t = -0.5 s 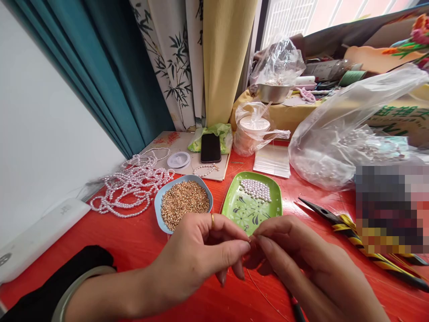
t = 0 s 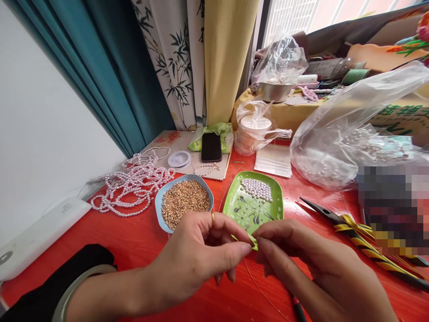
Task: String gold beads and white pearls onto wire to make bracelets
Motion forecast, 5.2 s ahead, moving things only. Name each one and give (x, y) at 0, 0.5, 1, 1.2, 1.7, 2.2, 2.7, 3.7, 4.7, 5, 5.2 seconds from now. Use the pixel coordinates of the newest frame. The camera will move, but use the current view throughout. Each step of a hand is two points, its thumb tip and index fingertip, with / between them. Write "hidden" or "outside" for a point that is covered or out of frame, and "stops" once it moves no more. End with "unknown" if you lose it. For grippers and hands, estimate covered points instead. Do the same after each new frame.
left hand: (253, 246)/(251, 247) (250, 235)/(246, 241) (248, 228)/(243, 231) (250, 228)/(245, 234) (246, 226)/(244, 236) (228, 212)/(229, 217) (239, 227)/(243, 232) unknown
right hand: (258, 245)/(252, 253) (255, 239)/(241, 238) (261, 216)/(254, 215) (247, 234)/(240, 228) (255, 223)/(246, 230) (259, 230)/(253, 244) (252, 227)/(238, 207) (261, 225)/(251, 235) (256, 227)/(250, 237) (257, 229)/(250, 238) (257, 233)/(250, 240)

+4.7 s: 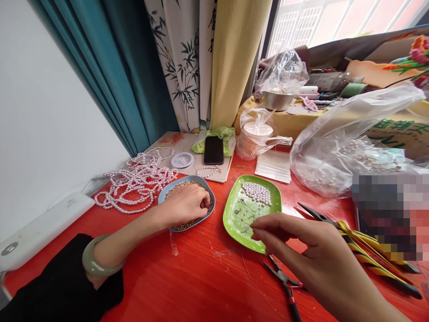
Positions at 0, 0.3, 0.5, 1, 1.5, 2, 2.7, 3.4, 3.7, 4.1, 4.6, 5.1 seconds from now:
thin beading wire: (245, 267) (246, 266) (247, 266) (251, 270) (250, 271) (249, 270) (248, 271) (248, 269) (248, 268) (255, 271) (257, 270) (258, 271)
small gold bead: hidden hidden (233, 213) (245, 246) (245, 247) (246, 245) (246, 240) (250, 239) (270, 212) (277, 208) (274, 212) (273, 213)
left hand: (203, 208)/(206, 210) (213, 203)/(212, 205) (231, 212)/(227, 210) (247, 246)/(244, 238) (246, 249)/(247, 243) (247, 248)/(247, 240) (248, 240)/(242, 236) (249, 237)/(247, 223) (238, 216)/(239, 218) (248, 235)/(253, 237) (243, 233)/(252, 237) (244, 232)/(247, 236)
right hand: (257, 228)/(251, 237) (257, 229)/(251, 238) (258, 233)/(251, 240) (266, 256)/(260, 269) (264, 254)/(257, 267) (257, 250)/(252, 264) (258, 249)/(250, 264) (253, 241)/(245, 253) (268, 215)/(263, 225) (279, 213)/(273, 221) (278, 215)/(270, 224) (275, 214)/(270, 224)

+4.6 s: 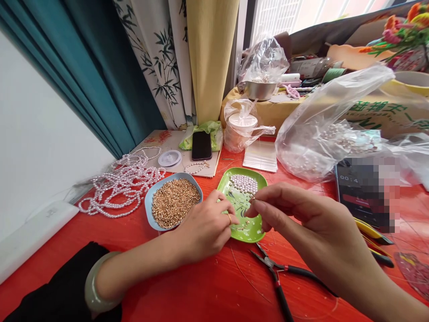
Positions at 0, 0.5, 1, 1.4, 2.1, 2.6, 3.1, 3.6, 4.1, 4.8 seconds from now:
left hand: (230, 225)/(240, 227) (230, 223)/(235, 227) (242, 242)/(243, 241) (246, 237)/(244, 237) (238, 217)/(241, 217) (239, 221)/(238, 217) (232, 205)/(235, 201) (244, 237)/(243, 234) (244, 242)/(242, 244) (241, 213)/(246, 214)
right hand: (255, 203)/(249, 212) (253, 202)/(249, 213) (253, 206)/(249, 216) (252, 206)/(247, 217) (247, 230)/(247, 250) (242, 225)/(242, 243) (244, 222)/(243, 241) (252, 210)/(248, 225) (250, 214)/(247, 229) (245, 225)/(247, 248)

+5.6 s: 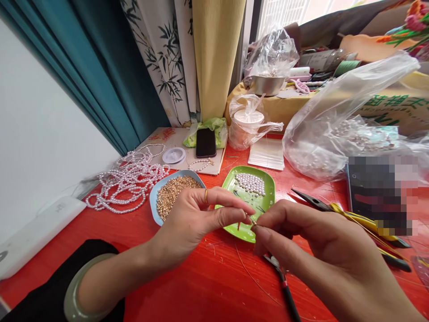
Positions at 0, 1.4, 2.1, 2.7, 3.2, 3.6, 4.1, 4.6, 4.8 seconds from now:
small gold clasp with chain: (243, 221) (250, 217) (251, 213) (249, 210) (248, 216) hidden hidden hidden hidden
left hand: (249, 211)/(254, 214) (240, 203)/(239, 204) (247, 214)/(247, 215) (249, 218)/(246, 212) (243, 219)/(249, 218) (241, 221)/(252, 223) (251, 226)/(252, 230) (254, 224)/(253, 224) (255, 224)/(259, 223)
right hand: (257, 228)/(263, 252) (249, 221)/(250, 235) (254, 211)/(255, 216) (255, 213)/(252, 212) (256, 210)/(246, 206) (256, 224)/(251, 229) (255, 222)/(244, 220) (268, 218)/(235, 206) (271, 221)/(234, 206)

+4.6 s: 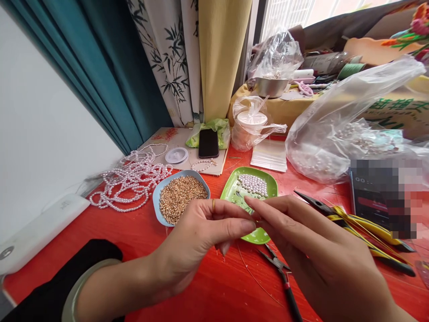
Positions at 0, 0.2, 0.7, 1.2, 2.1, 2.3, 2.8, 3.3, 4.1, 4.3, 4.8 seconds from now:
left hand: (259, 225)/(258, 225) (260, 225)/(263, 224) (261, 228)/(262, 230) (260, 226)/(260, 228) (256, 222)/(257, 224) (255, 222)/(255, 227) (253, 222)/(251, 223) (251, 218)/(251, 220) (252, 221)/(252, 219) (251, 221)/(252, 220) (251, 222)/(255, 221)
right hand: (273, 220)/(240, 207) (276, 222)/(239, 207) (259, 231)/(241, 198) (285, 239)/(248, 212) (296, 248)/(258, 215) (297, 257)/(252, 224) (297, 255)/(254, 229) (294, 247)/(259, 226) (295, 245)/(268, 225) (296, 244)/(265, 225) (292, 241)/(265, 227)

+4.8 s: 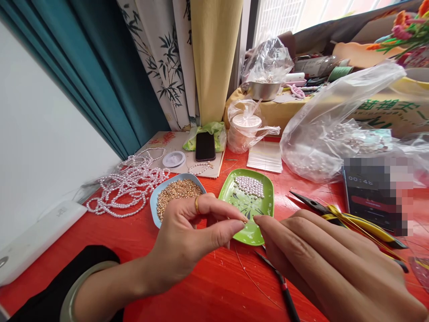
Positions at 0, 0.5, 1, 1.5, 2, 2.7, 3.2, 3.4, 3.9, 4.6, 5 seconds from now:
thin beading wire: (239, 260) (238, 260) (237, 260) (239, 262) (239, 263) (239, 261) (239, 266) (240, 267) (238, 266) (242, 271) (242, 271)
left hand: (244, 224)/(247, 223) (239, 226)/(255, 223) (239, 224)/(249, 224) (237, 225)/(248, 226) (237, 226)/(250, 227) (239, 225)/(254, 227) (237, 225)/(250, 232) (235, 225)/(246, 228) (233, 225)/(239, 232) (233, 233)/(247, 241) (230, 236)/(243, 249)
right hand: (282, 241)/(258, 228) (278, 240)/(255, 227) (275, 237)/(254, 231) (276, 239)/(255, 229) (274, 241)/(254, 231) (273, 241)/(252, 230) (269, 242)/(250, 225) (272, 243)/(248, 221) (267, 226)/(251, 220) (260, 238)/(244, 238) (261, 239)/(255, 254)

